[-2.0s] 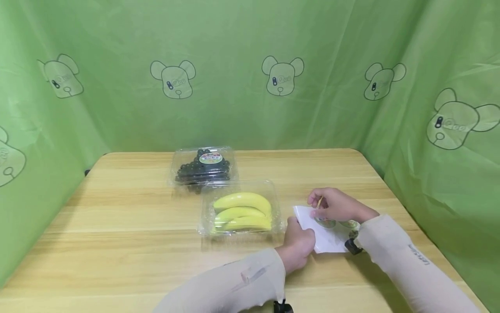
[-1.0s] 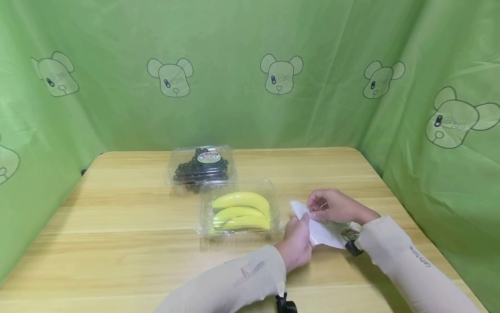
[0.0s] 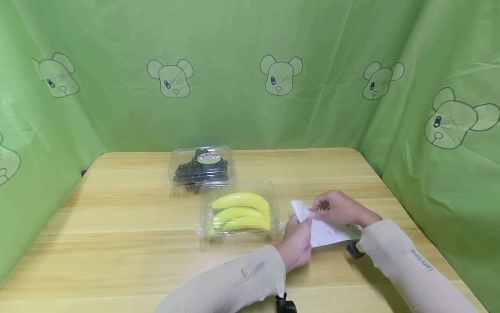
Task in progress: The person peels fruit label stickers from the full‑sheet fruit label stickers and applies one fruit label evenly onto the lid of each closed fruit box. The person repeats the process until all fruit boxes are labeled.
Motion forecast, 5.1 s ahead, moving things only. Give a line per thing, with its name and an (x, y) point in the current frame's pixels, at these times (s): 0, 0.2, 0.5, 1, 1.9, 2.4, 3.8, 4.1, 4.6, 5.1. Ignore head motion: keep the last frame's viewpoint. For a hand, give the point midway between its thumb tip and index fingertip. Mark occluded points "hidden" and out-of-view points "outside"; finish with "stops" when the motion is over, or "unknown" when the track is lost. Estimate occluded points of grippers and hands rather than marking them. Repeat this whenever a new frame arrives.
right hand: (323, 214) (323, 213) (323, 215) (324, 215) (323, 213) (326, 212) (326, 211) (327, 210) (328, 207) (329, 204)

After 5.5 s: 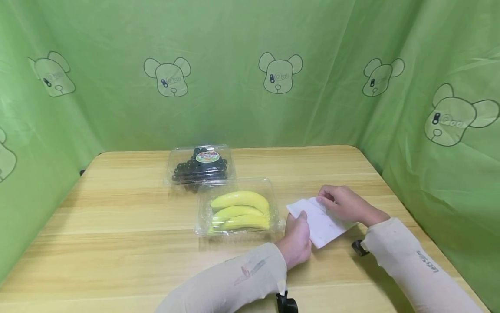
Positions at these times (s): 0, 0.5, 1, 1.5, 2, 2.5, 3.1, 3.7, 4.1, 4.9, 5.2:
round fruit label sticker: (319, 204) (320, 203) (321, 201) (322, 200) (324, 200) (325, 198) (325, 196) (326, 195) (327, 193) (329, 191) (329, 190)
right hand: (330, 200) (332, 197) (334, 196) (335, 195) (336, 193) (338, 191) (339, 189) (342, 187) (343, 185) (347, 182) (348, 181)

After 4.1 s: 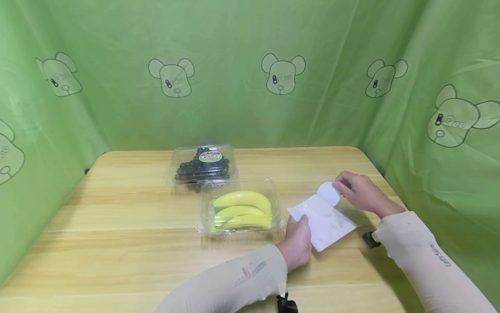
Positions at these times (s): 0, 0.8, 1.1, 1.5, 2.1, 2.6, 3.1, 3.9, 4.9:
left hand: (316, 213) (316, 214) (315, 215) (315, 215) (314, 215) (315, 216) (323, 217) (323, 228) (320, 225)

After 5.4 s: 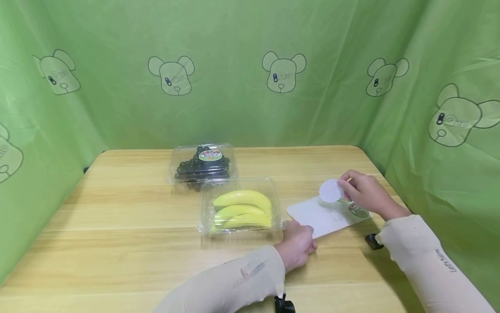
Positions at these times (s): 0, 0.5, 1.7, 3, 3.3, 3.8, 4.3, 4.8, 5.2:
round fruit label sticker: (331, 190) (331, 190) (333, 189) (335, 189) (333, 190) (331, 188) (327, 185) (319, 184) (310, 184)
left hand: (317, 226) (331, 217) (337, 180) (340, 187) (339, 189) (332, 184) (329, 184) (321, 185) (311, 184)
right hand: (351, 182) (349, 182) (347, 185) (350, 177) (348, 180) (345, 179) (344, 177) (337, 178) (329, 179)

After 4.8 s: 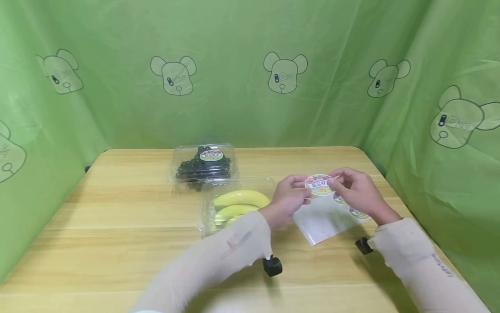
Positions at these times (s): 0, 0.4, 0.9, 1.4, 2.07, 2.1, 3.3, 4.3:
round fruit label sticker: (320, 184) (311, 185) (297, 185) (284, 183) (267, 183) (266, 183) (253, 190) (249, 193)
left hand: (321, 185) (312, 185) (297, 184) (285, 181) (269, 181) (269, 181) (254, 187) (249, 191)
right hand: (338, 179) (330, 179) (316, 179) (305, 180) (291, 181) (290, 181) (276, 189) (272, 193)

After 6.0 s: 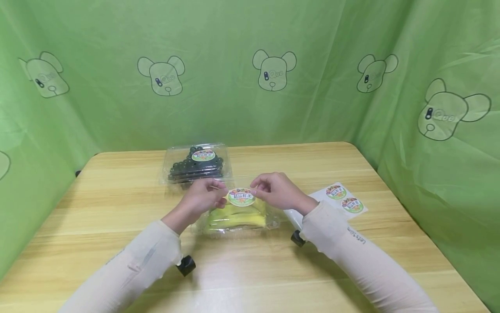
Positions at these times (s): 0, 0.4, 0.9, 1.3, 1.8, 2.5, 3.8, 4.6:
left hand: (240, 191) (245, 190) (249, 191) (249, 191) (240, 185) (200, 171) unknown
right hand: (263, 190) (262, 187) (260, 189) (261, 190) (265, 182) (290, 168) (286, 188) (282, 190)

